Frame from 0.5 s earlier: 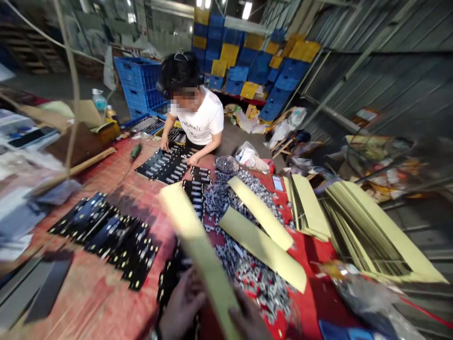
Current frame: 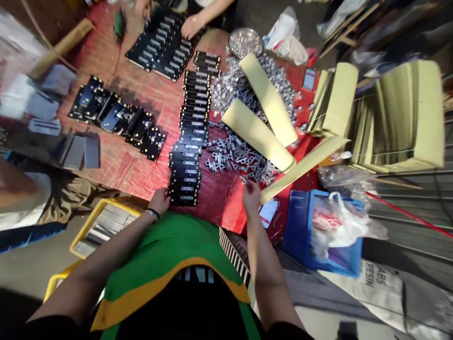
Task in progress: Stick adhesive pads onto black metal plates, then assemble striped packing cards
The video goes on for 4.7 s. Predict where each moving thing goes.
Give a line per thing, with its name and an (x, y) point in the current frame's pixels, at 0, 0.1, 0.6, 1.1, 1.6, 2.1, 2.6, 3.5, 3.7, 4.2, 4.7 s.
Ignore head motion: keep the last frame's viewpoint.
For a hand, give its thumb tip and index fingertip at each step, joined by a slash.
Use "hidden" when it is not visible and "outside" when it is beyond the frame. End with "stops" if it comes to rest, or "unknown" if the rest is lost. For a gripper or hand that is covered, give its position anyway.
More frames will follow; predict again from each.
black metal plate: hidden hidden hidden hidden hidden hidden hidden (184, 157) (184, 155) (184, 143) (179, 132)
left hand: (170, 199)/(170, 191) (167, 203)/(167, 193) (173, 208)/(172, 200) (174, 209)/(171, 210) (174, 201)/(170, 203) (172, 186)/(177, 179) (171, 186)/(170, 186) (165, 166)/(169, 154) (171, 161)/(176, 154) (174, 151)/(170, 154) (176, 144)/(185, 138)
right hand: (245, 188)/(246, 183) (211, 198)/(208, 196) (205, 204)/(197, 193) (202, 200)/(194, 192) (198, 193)/(198, 198) (203, 178)/(197, 172) (196, 173)/(197, 178) (192, 167)/(193, 170) (197, 161)/(199, 167) (201, 156)/(199, 151) (204, 142)/(207, 142)

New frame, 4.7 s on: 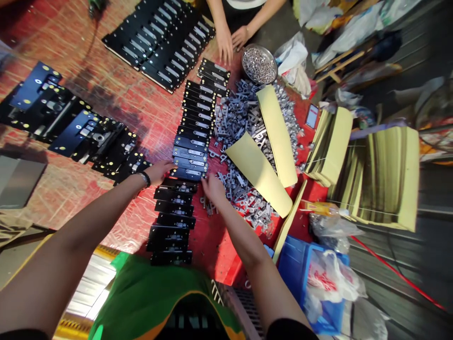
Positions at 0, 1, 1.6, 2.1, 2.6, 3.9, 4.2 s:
black metal plate: (188, 174) (177, 186) hidden hidden hidden hidden hidden
black metal plate: (190, 163) (188, 168) (182, 177) hidden hidden hidden hidden
left hand: (166, 177)/(178, 169) (171, 164)/(169, 166) (173, 149)/(178, 137) (177, 143)/(180, 139) (177, 131)/(175, 141) (164, 216)/(163, 191) (162, 266)/(167, 237)
right hand: (203, 179)/(205, 177) (204, 161)/(206, 165) (206, 165)/(201, 156) (203, 148)/(201, 159) (217, 153)/(218, 150) (205, 163)/(205, 156) (195, 219)/(198, 208)

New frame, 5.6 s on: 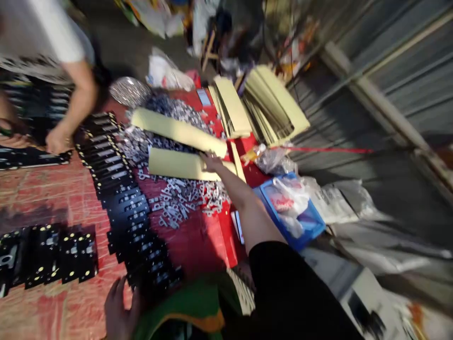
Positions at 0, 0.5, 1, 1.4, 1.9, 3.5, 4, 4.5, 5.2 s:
yellow adhesive pad sheet: (239, 164) (242, 176) (241, 173) (199, 194) (160, 269) hidden hidden (178, 308) (155, 339)
left hand: (134, 291)/(123, 275) (163, 278)/(157, 262) (166, 277)/(162, 263) (201, 245)/(188, 221) outside/(9, 328) unknown
right hand: (203, 171)/(200, 153) (248, 173)/(248, 169) (241, 183)/(252, 170) (206, 209)/(203, 183) (196, 283)/(175, 264) outside unknown

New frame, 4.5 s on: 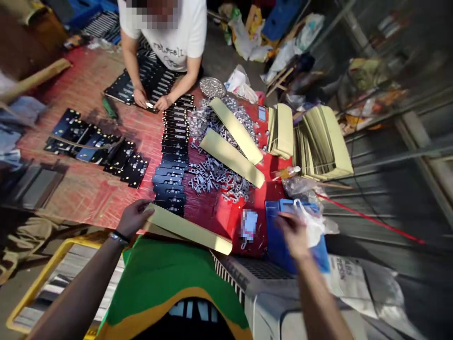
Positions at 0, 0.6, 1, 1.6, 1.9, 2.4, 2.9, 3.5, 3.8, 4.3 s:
yellow adhesive pad sheet: (188, 230) (156, 245) (171, 257) (169, 254) (158, 251) (152, 251) (161, 257) (162, 251) (159, 250) (157, 251)
left hand: (159, 208)/(153, 204) (151, 235)/(148, 230) unknown
right hand: (274, 221)/(273, 218) (130, 235)/(140, 233) (129, 239)/(138, 235) (131, 235)/(140, 233) (127, 239)/(139, 235) (126, 243)/(136, 241) (136, 235)/(143, 235) (130, 239)/(137, 238) (128, 238)/(135, 237) (154, 210)/(157, 212)

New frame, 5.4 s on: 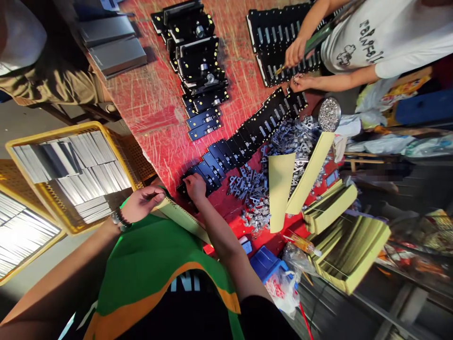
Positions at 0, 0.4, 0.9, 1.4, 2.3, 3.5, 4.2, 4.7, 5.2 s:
yellow adhesive pad sheet: (184, 220) (187, 218) (194, 215) (203, 203) (207, 180) (220, 169) (221, 166) (221, 172) (220, 171)
left hand: (166, 197)/(165, 198) (169, 193)/(167, 196) (174, 189)/(171, 192) (183, 168)/(179, 171) (194, 140)/(190, 144) (206, 128)/(200, 133) (208, 125)/(201, 129) (208, 131)/(201, 134) (210, 124)/(204, 127)
right hand: (186, 178)/(186, 181) (197, 169)/(197, 166) (206, 162)/(203, 163) (216, 148)/(215, 146) (204, 159)/(204, 160) (244, 127)/(242, 125) (266, 131)/(269, 129) (269, 139)/(272, 137) (222, 195)/(219, 182)

